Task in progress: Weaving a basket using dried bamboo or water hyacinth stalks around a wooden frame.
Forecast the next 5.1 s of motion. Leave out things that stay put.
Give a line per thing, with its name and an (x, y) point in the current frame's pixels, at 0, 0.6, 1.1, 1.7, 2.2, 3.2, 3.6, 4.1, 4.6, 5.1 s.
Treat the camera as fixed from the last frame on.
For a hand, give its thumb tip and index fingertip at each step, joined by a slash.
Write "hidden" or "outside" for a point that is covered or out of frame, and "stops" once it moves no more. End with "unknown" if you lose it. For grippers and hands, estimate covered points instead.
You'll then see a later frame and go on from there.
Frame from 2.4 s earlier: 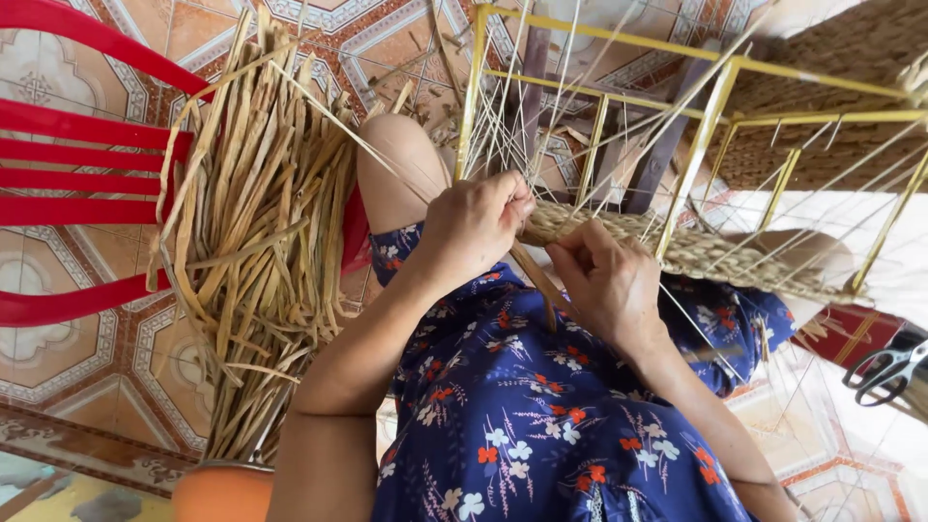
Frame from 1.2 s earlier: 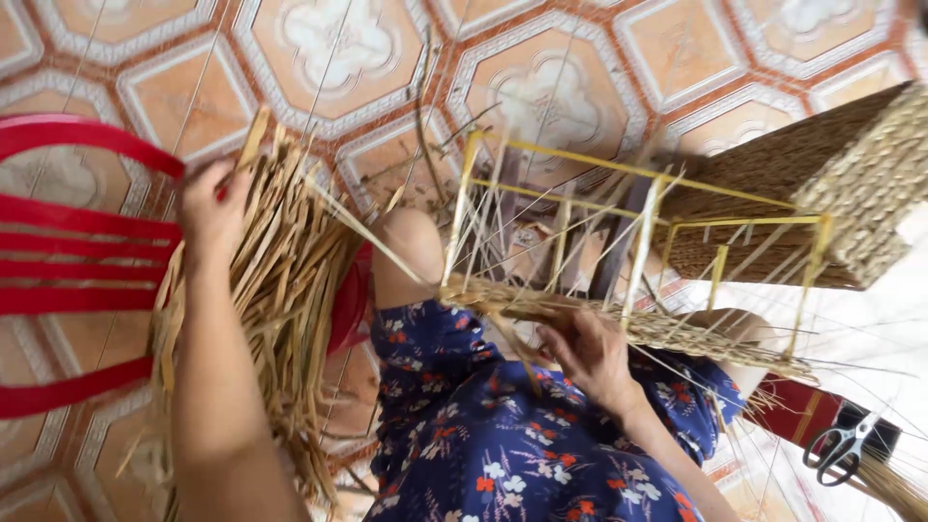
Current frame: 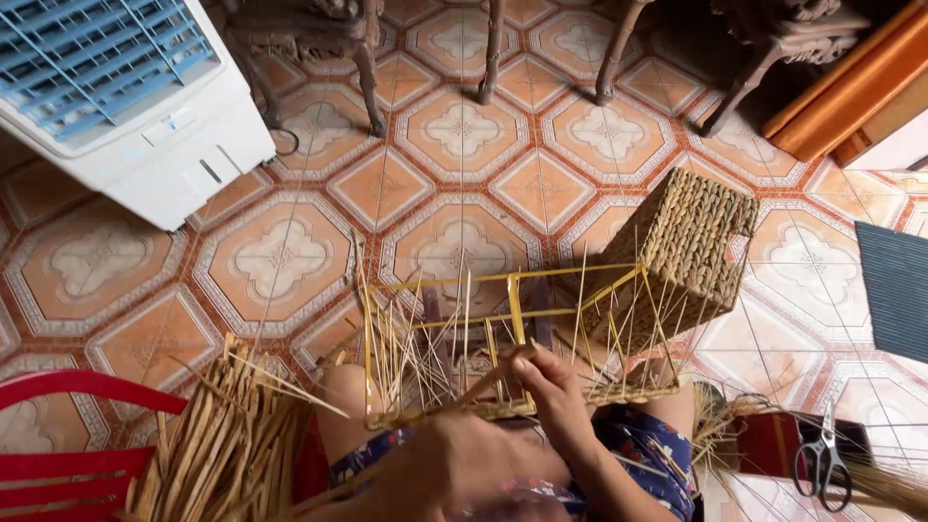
yellow basket frame with partial weaving: (510, 348) (510, 348) (510, 348) (501, 329) (503, 327) stops
dried water hyacinth stalk: (486, 384) (680, 419) (614, 407) (548, 396) (557, 384) (567, 394) (561, 343) (540, 308) (497, 386) (502, 455)
left hand: outside/(520, 481) outside/(660, 499) (405, 415)/(398, 402) (407, 397)/(401, 390) (412, 415)/(401, 411) (423, 397)/(430, 384) (429, 388)/(426, 384) (425, 387)/(427, 384) (441, 399)/(450, 384) (436, 385)/(443, 385)
right hand: (516, 366)/(501, 365) (768, 419)/(745, 415) outside (437, 390)/(436, 373) (416, 390)/(419, 378) (476, 397)/(459, 390) (468, 413)/(464, 404) (495, 388)/(488, 389) (475, 395)/(479, 369) (491, 403)/(493, 399)

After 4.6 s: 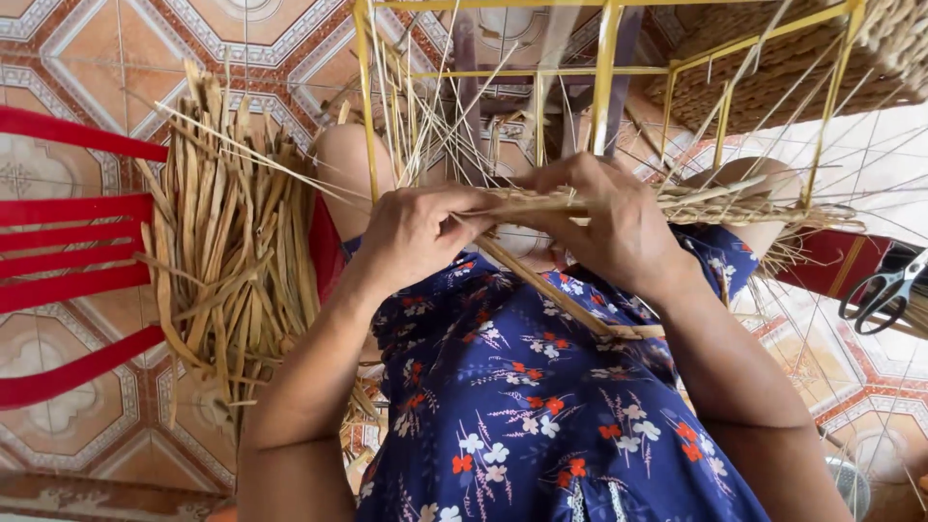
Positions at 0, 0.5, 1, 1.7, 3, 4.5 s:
dried water hyacinth stalk: (558, 207) (551, 288) (652, 318) (664, 199) (649, 112) (640, 168)
left hand: (479, 216)/(492, 199) (473, 198)/(481, 199) (485, 199)/(480, 181) (499, 211)/(490, 202) (487, 186)/(484, 186) (530, 210)/(519, 200)
right hand: (528, 218)/(540, 184) (545, 226)/(548, 222) (496, 254)/(512, 201) (531, 230)/(532, 210) (584, 189)/(559, 191) (559, 186)/(565, 170)

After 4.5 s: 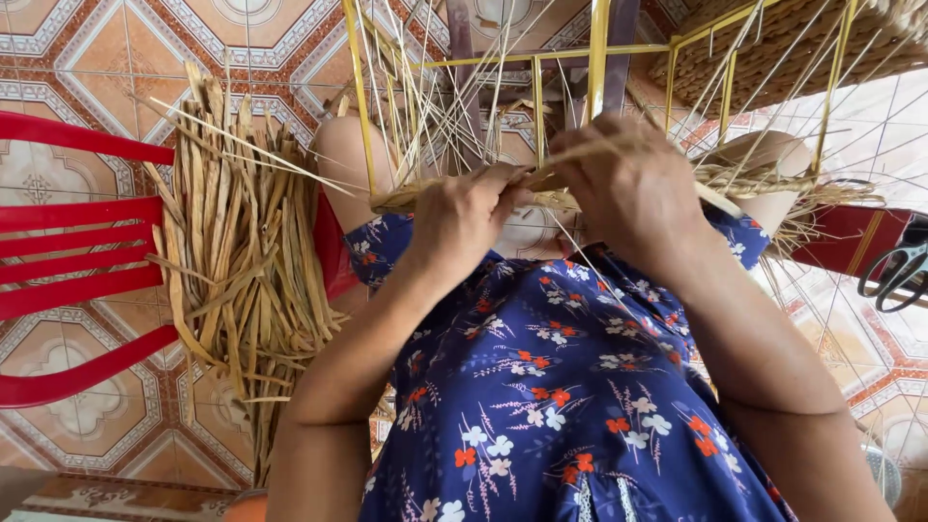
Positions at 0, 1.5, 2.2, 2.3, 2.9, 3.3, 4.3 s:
yellow basket frame with partial weaving: (592, 101) (585, 103) (579, 122) (572, 114) (585, 108) stops
dried water hyacinth stalk: (638, 152) (609, 41) (649, 111) (655, 121) (688, 180) (690, 191) (709, 247)
left hand: (528, 199)/(516, 191) (503, 178)/(493, 170) (509, 204)/(521, 195) (503, 196)/(515, 185) (516, 194)/(491, 184) (521, 195)/(523, 183) (553, 219)/(545, 206)
right hand: (554, 174)/(559, 158) (562, 231)/(549, 204) (520, 222)/(534, 187) (521, 224)/(541, 188) (536, 192)/(553, 188) (558, 204)/(570, 200) (579, 215)/(597, 199)

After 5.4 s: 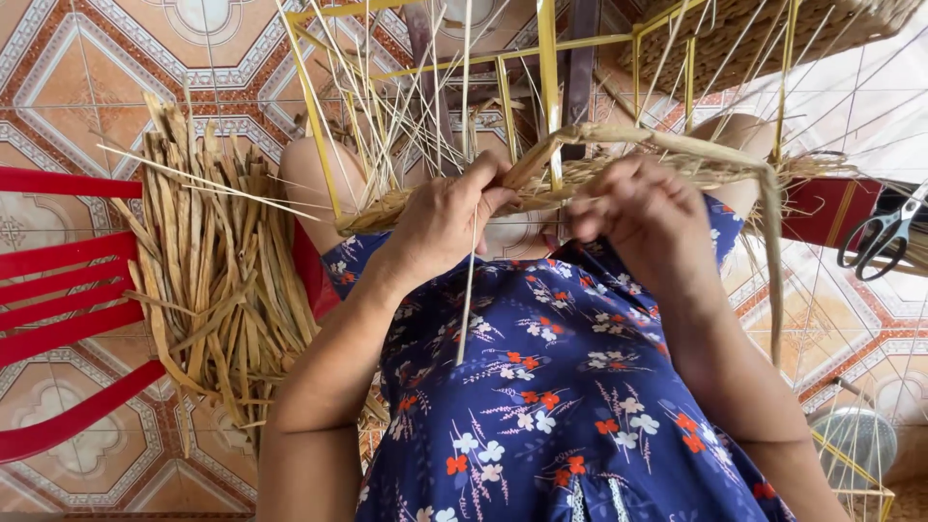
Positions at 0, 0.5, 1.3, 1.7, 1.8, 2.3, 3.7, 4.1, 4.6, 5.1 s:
dried water hyacinth stalk: (667, 142) (633, 204) (714, 111) (652, 226) (605, 200) (623, 149) (623, 86) (648, 141) (624, 148) (648, 216)
left hand: (510, 196)/(504, 184) (511, 209)/(507, 194) (507, 191)/(504, 182) (502, 183)/(498, 177) (501, 182)/(495, 176) (503, 180)/(499, 169) (535, 203)/(518, 193) (529, 172)/(526, 156) (527, 172)/(517, 154) (537, 210)/(539, 171)
right hand: (618, 184)/(601, 187) (531, 210)/(531, 190) (601, 197)/(594, 182) (520, 229)/(533, 226) (514, 281)/(519, 263) (552, 188)/(549, 182) (570, 155)/(570, 150) (578, 132)/(578, 103) (591, 146)/(611, 133) (630, 211)/(636, 209)

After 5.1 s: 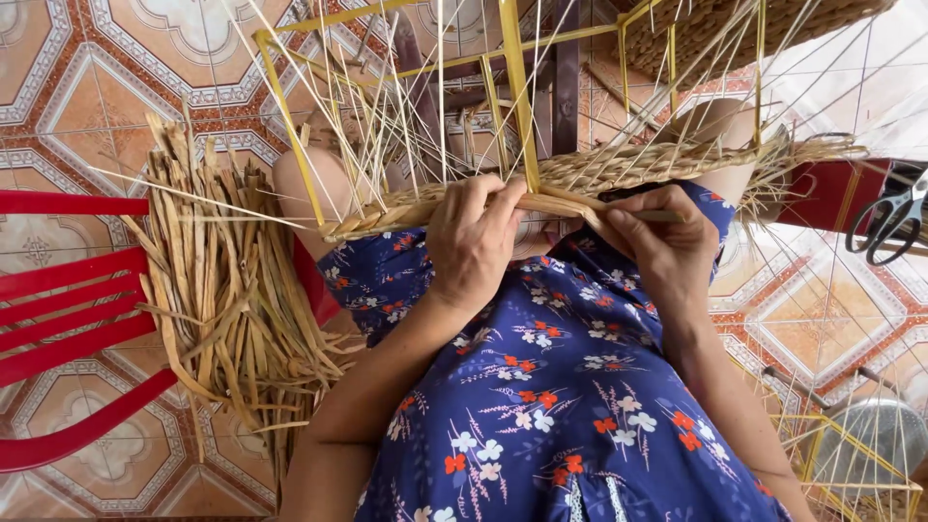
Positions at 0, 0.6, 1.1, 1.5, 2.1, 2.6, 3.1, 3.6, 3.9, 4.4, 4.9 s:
yellow basket frame with partial weaving: (518, 101) (506, 103) (509, 109) (507, 102) (514, 105) (509, 108) (512, 106) (508, 110) (510, 103) (509, 100) (493, 114)
dried water hyacinth stalk: (631, 215) (714, 171) (664, 161) (719, 163) (701, 219) (740, 214) (689, 209) (588, 234) (622, 285) (604, 246) (614, 261)
left hand: (521, 215)/(518, 177) (540, 193)/(541, 183) (530, 187)/(531, 182) (548, 177)/(545, 179) (573, 215)/(587, 192) (553, 184)/(564, 183) (561, 197)/(569, 188) (556, 175)/(554, 172) (575, 175)/(577, 172) (575, 170)/(574, 176) (326, 231)/(322, 212)
right hand: (615, 210)/(621, 208) (687, 217)/(653, 199) (560, 195)/(547, 181) (701, 189)/(711, 134) (728, 225)/(730, 208) (824, 231)/(801, 227) (607, 243)/(616, 216) (579, 204)/(572, 195) (601, 180)/(616, 160) (613, 193)/(625, 194) (754, 177)/(748, 169)

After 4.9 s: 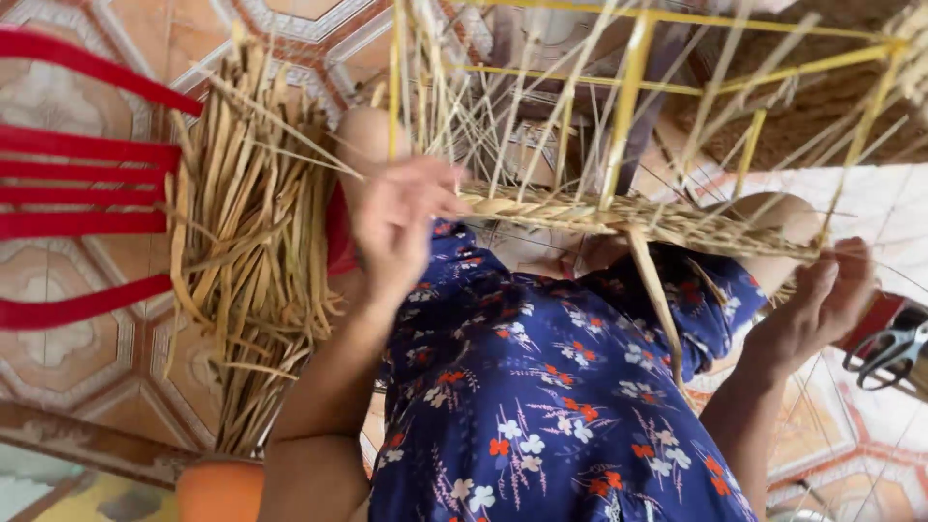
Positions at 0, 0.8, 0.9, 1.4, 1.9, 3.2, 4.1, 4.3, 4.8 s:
yellow basket frame with partial weaving: (621, 128) (611, 148) (610, 147) (608, 146) (623, 123) stops
dried water hyacinth stalk: hidden (221, 174) (222, 171) (140, 114) (149, 111) (397, 229) (607, 236) (661, 254) (735, 276)
thin dried water hyacinth stalk: hidden hidden hidden hidden (196, 150) (566, 243) (877, 384) hidden hidden
left hand: (422, 186)/(425, 166) (239, 178)/(235, 177) (231, 179)/(233, 182) (169, 145)/(170, 155) (178, 130)/(182, 128) (407, 261)/(430, 244) (570, 284)/(591, 275) (619, 294)/(633, 280) (654, 311)/(671, 290)
right hand: (827, 266)/(820, 257) (821, 279)/(802, 236) (822, 282)/(803, 237) (830, 275)/(805, 232) (913, 318)/(918, 304) (688, 261)/(664, 241) outside (924, 471)/outside (766, 292)/(773, 240)

